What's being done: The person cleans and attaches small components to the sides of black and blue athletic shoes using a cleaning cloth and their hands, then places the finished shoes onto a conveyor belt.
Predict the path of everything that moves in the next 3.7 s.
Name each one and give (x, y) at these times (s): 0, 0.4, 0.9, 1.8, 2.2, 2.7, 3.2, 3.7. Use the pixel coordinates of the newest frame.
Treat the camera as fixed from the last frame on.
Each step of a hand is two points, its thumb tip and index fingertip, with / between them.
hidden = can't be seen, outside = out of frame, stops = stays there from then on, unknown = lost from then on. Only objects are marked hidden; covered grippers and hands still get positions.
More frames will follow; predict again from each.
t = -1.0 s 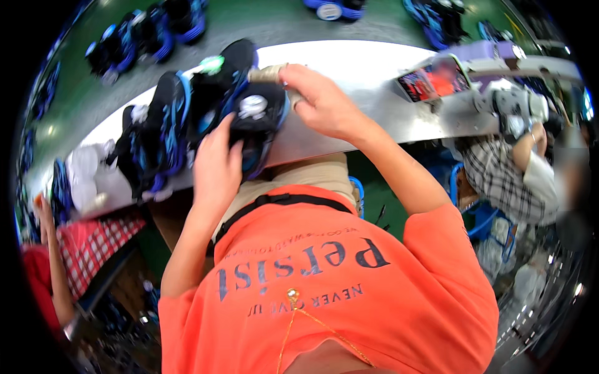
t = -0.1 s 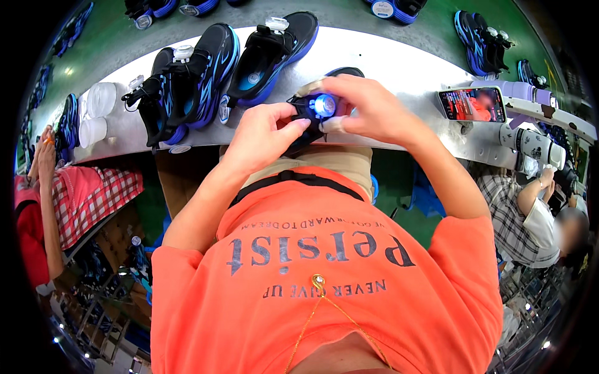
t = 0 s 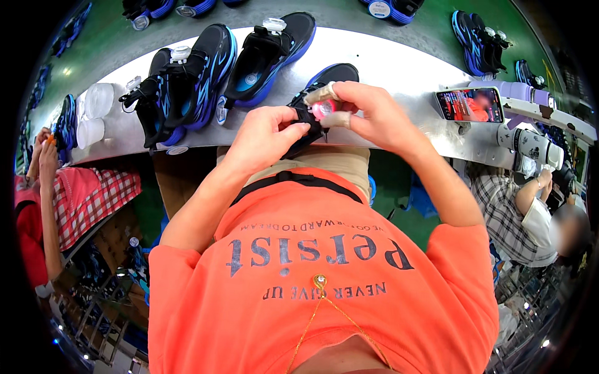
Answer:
black and blue sneaker with light-up dial: (318, 107) (314, 110) (317, 111) (310, 132) (310, 132) (310, 132) (310, 132) (319, 123)
black and blue sneaker with light-up dial: (270, 58) (270, 58) (270, 58) (269, 85) (277, 82) (277, 83) (283, 86) (290, 81)
left hand: (304, 127)/(298, 128) (305, 128)/(303, 133) (302, 132)/(304, 136) (253, 66)/(249, 66) (271, 99)/(274, 104) (274, 101)/(273, 107) (279, 104)/(276, 108) (298, 132)/(298, 127)
right hand: (329, 118)/(319, 92) (326, 116)/(323, 95) (324, 119)/(319, 97) (297, 87)/(273, 64) (293, 83)/(286, 67) (289, 87)/(286, 68) (302, 84)/(304, 66) (330, 137)/(323, 114)

